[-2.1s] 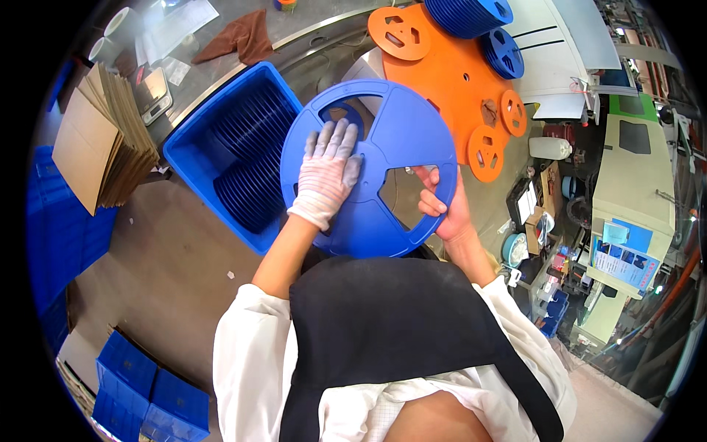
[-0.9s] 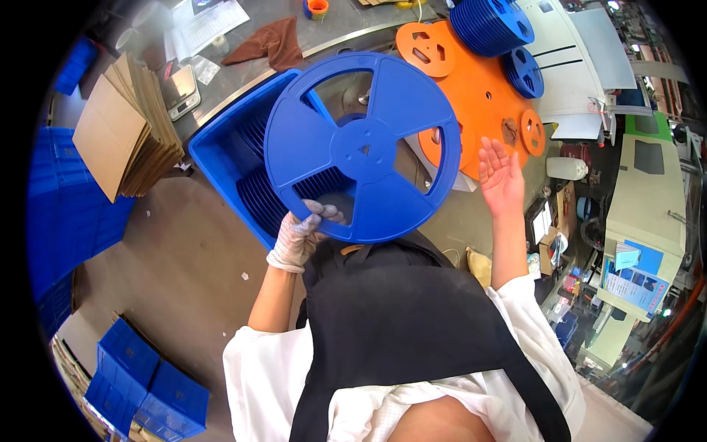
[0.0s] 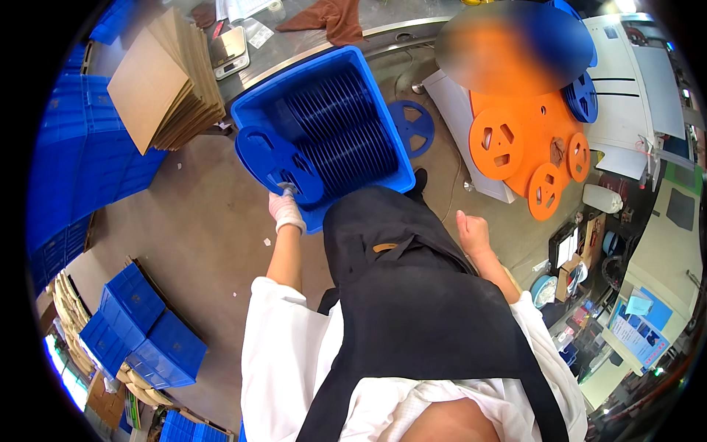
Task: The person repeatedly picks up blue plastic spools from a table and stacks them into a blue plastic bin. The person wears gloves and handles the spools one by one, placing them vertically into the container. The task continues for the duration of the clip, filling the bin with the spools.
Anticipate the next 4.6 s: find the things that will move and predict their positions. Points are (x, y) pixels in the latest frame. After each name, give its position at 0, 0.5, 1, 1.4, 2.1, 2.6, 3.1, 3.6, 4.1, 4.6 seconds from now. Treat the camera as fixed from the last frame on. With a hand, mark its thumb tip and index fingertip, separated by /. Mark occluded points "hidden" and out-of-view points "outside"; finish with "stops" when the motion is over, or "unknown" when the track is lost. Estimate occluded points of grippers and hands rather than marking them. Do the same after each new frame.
blue plastic spool: (278, 165) (302, 142) hidden hidden hidden hidden hidden hidden hidden hidden
broken blue plastic spool: (408, 128) (408, 128) (408, 128) (405, 127) (417, 145) (470, 221) (500, 312) (472, 372) (511, 361) (493, 337)
blue spool fragment: hidden hidden hidden hidden hidden (454, 213) (480, 295) (467, 376) hidden hidden
yellow woven sack: (501, 277) (501, 277) (501, 277) (501, 277) (501, 277) (501, 277) (501, 277) (501, 277) (454, 302) (468, 303)
left hand: (290, 185)/(288, 183) (309, 161)/(289, 156) (391, 229)/(384, 208) (400, 228)/(392, 212) (408, 203)/(404, 193) (456, 200)/(451, 213) (486, 279)/(480, 288) (476, 377)/(468, 371) (492, 334)/(493, 333) (485, 325)/(484, 325)
right hand: (457, 212)/(461, 229) (474, 216)/(474, 235) (422, 185)/(426, 185) (385, 143)/(387, 136) (427, 160)/(429, 161) (491, 226)/(474, 229) (509, 345)/(497, 338) (470, 380)/(470, 377) (497, 374)/(500, 374) (496, 352)/(496, 353)

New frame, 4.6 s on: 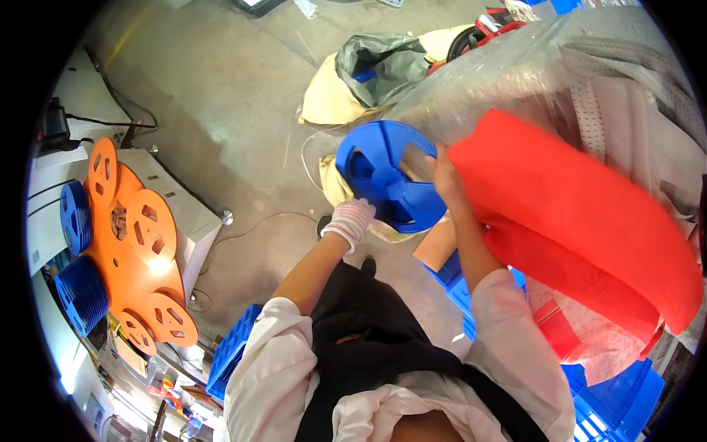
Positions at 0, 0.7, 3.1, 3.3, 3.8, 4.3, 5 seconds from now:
broken blue plastic spool: (390, 177) (399, 162) hidden hidden hidden hidden hidden
stack of blue plastic spools: (76, 296) (76, 296) (83, 296) (95, 338) (212, 415) (217, 426) (212, 420)
blue plastic spool: hidden hidden (81, 307) (91, 353) outside outside outside
left hand: (360, 218)/(363, 213) (327, 293)/(323, 284) (266, 379)/(269, 374) (259, 386)/(261, 381) (268, 434)/(267, 432) outside (264, 440)/(255, 441)
right hand: (427, 157)/(430, 149) (415, 220)/(420, 199) (108, 319)/(104, 312) (118, 366)/(117, 359) outside/(191, 440) outside outside

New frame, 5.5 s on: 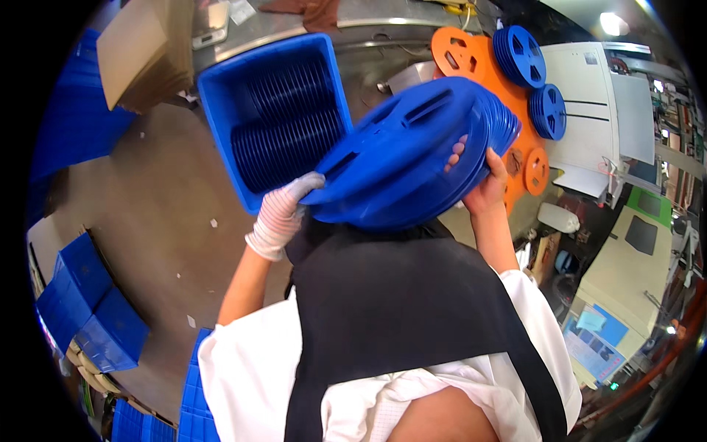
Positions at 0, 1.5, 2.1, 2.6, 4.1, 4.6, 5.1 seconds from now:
stack of blue plastic spools: (425, 152) (435, 157) (439, 160) (443, 165) (437, 166) stops
blue plastic spool: (389, 149) (245, 118) (240, 114) (256, 124) hidden hidden hidden
blue plastic spool: hidden (424, 150) (430, 154) (434, 158) (321, 114) (230, 140) (241, 129)
left hand: (306, 194)/(320, 180) (244, 144)/(238, 140) (237, 141)/(232, 137) (260, 156)/(240, 140) (288, 198)/(286, 186) (242, 187)/(236, 176) (249, 153)/(244, 149)
right hand: (492, 149)/(462, 136) (500, 180)/(482, 164) (502, 189)/(485, 173) (505, 203)/(490, 184) (491, 185)/(473, 172) (489, 187)/(473, 175) (491, 196)/(477, 181)

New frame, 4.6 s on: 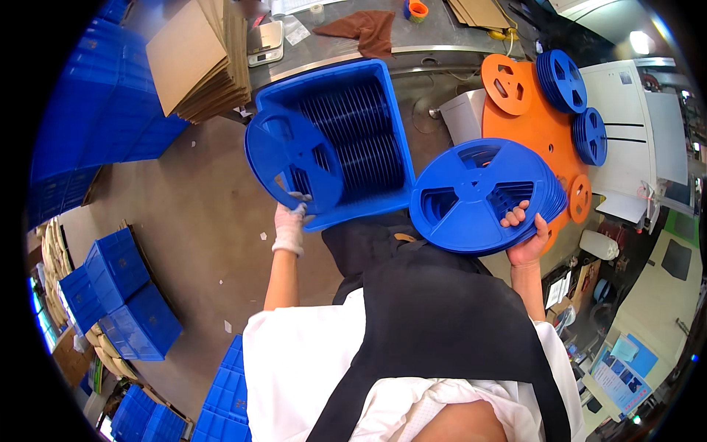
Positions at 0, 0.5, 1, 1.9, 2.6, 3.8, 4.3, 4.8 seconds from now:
stack of blue plastic spools: (486, 194) (489, 198) (482, 185) (489, 190) (475, 179) (475, 168) (470, 172) (495, 190)
blue plastic spool: (476, 188) (481, 191) (478, 180) (395, 131) (298, 155) hidden hidden hidden
blue plastic spool: hidden hidden hidden (479, 184) (467, 173) (468, 163) (459, 164) (390, 132)
left hand: (304, 205)/(298, 194) (309, 172)/(303, 168) (347, 173)/(347, 144) (360, 203)/(360, 192) (304, 199)/(298, 187) (355, 185)/(359, 157) (389, 209)/(401, 197) (348, 192)/(349, 184)
right hand: (538, 215)/(524, 203) (540, 223)/(527, 209) (548, 226)/(533, 219) (537, 209)/(517, 191) (530, 199)/(512, 186) (540, 206)/(524, 203) (547, 205)/(521, 195) (542, 205)/(524, 188)

